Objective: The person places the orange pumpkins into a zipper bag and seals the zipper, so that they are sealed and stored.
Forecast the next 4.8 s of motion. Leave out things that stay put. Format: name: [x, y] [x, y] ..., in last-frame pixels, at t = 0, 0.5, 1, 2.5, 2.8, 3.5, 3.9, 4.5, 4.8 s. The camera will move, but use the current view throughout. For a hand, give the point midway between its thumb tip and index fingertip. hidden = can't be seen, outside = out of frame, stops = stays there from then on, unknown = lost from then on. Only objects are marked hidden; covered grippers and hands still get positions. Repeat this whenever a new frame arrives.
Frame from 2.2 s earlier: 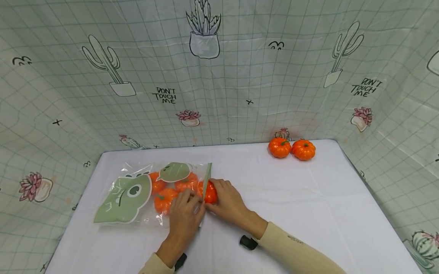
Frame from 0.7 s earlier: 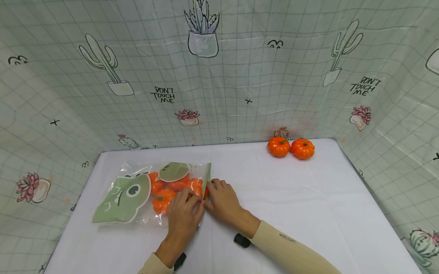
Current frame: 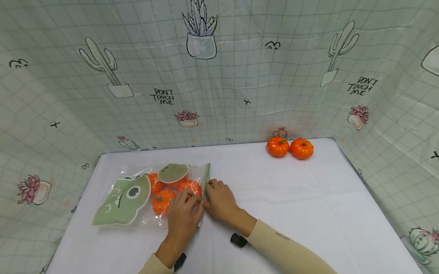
small orange pumpkin: [278, 147] [278, 147] [278, 147] [275, 146] [271, 147] [246, 170] [230, 187] [215, 194] [208, 192]
right hand: [206, 192] [234, 176] [262, 164] [277, 148] [274, 149] [249, 170] [233, 186] [216, 193] [211, 192]

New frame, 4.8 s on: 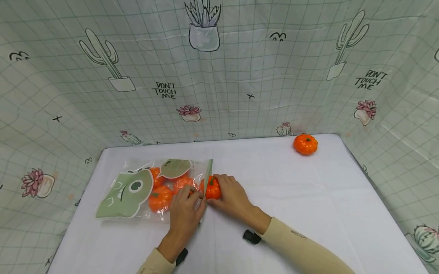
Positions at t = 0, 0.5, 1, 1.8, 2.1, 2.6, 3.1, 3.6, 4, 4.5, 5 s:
small orange pumpkin: [211, 187] [210, 189] [206, 191] [200, 192] stops
right hand: [213, 188] [215, 189] [211, 190] [211, 191] [210, 191] [232, 184] [261, 170] [283, 160] [294, 157] [306, 152] [310, 146]

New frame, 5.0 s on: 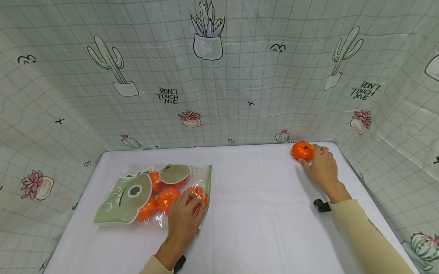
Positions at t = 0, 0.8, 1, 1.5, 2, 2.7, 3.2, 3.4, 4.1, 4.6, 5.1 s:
small orange pumpkin: [303, 151] [303, 151] [302, 151] [301, 152] [279, 155] [254, 169] [241, 179] [236, 183] [221, 191] [215, 192] [212, 191]
right hand: [308, 153] [305, 149] [303, 149] [301, 151] [281, 154] [255, 169] [242, 179] [236, 183] [221, 191] [214, 191] [214, 191]

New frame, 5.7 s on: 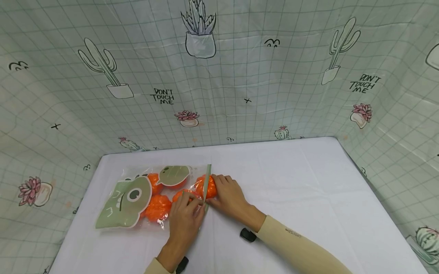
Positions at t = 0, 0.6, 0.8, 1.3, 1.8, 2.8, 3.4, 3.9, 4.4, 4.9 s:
small orange pumpkin: [206, 186] [201, 185] [201, 184] [198, 183] [196, 183] stops
left hand: [207, 203] [206, 203] [206, 203] [206, 203] [206, 203] [206, 205] [207, 214] [207, 229] [202, 230] [200, 232]

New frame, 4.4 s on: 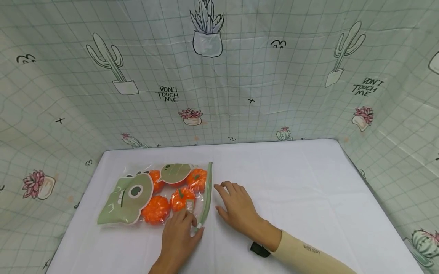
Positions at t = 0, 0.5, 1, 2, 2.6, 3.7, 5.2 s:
clear zipper bag with green monster print: [157, 194] [157, 194] [158, 194] [159, 193] [160, 194] [163, 193] [168, 190]
left hand: [203, 228] [201, 230] [199, 223] [201, 216] [200, 216] stops
right hand: [217, 195] [212, 203] [202, 218] [201, 208] [204, 200] [210, 183] [219, 167]

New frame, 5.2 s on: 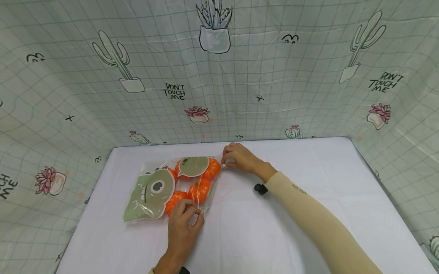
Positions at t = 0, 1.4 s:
right hand: [226, 166] [232, 154]

